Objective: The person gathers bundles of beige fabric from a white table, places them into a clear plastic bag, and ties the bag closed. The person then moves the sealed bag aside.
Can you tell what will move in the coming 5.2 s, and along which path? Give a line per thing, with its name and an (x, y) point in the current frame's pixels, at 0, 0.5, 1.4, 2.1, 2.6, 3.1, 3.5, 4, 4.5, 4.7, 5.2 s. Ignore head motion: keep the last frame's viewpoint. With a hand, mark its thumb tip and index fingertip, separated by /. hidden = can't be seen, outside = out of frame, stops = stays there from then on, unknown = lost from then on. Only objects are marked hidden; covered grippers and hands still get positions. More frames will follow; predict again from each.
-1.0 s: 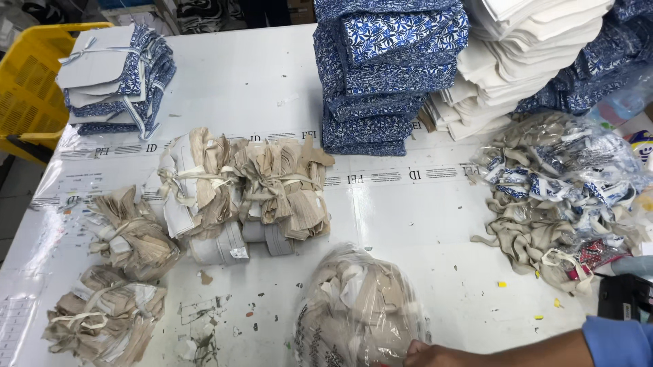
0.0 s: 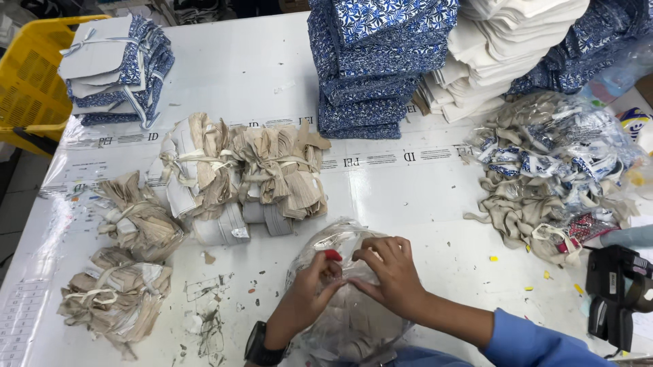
clear plastic bag: (345, 296) (351, 303) (343, 301) (333, 294) (338, 294) (353, 295) (379, 290) (412, 191) (411, 170) (412, 168) (440, 144)
bunch of beige fabric bundles: (345, 298) (354, 311) (331, 300) (331, 300) (331, 300) (347, 293) (374, 289) (413, 193) (408, 174) (410, 173) (415, 163)
left hand: (346, 282)/(342, 269) (310, 243)/(312, 249) (312, 239)/(312, 239) (341, 338)/(343, 316) (410, 353)/(382, 337) (291, 338)/(283, 324) (311, 320)/(295, 318) (407, 259)/(381, 226) (376, 218)/(363, 216) (370, 211)/(363, 203) (353, 170)/(341, 154)
right hand: (349, 284)/(359, 270) (334, 291)/(330, 303) (373, 280)/(374, 280) (419, 292)/(426, 301) (387, 304)/(400, 327) (460, 223)/(444, 228) (395, 306)/(388, 307) (447, 235)/(453, 234) (429, 116)/(453, 98) (445, 104)/(442, 109) (540, 44)/(522, 60)

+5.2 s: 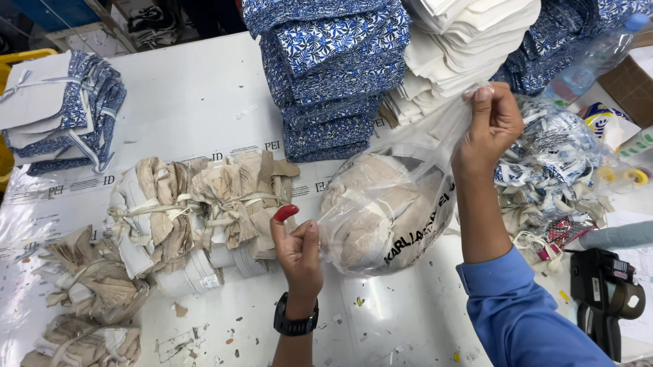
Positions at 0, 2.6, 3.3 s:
clear plastic bag: (398, 199) (475, 118) (359, 355)
bunch of beige fabric bundles: (377, 212) (365, 214) (365, 214)
left hand: (308, 233)/(294, 216) (381, 115)/(366, 62) outside/(339, 344)
right hand: (490, 87)/(473, 102) (451, 196)/(486, 140) (367, 359)/(370, 341)

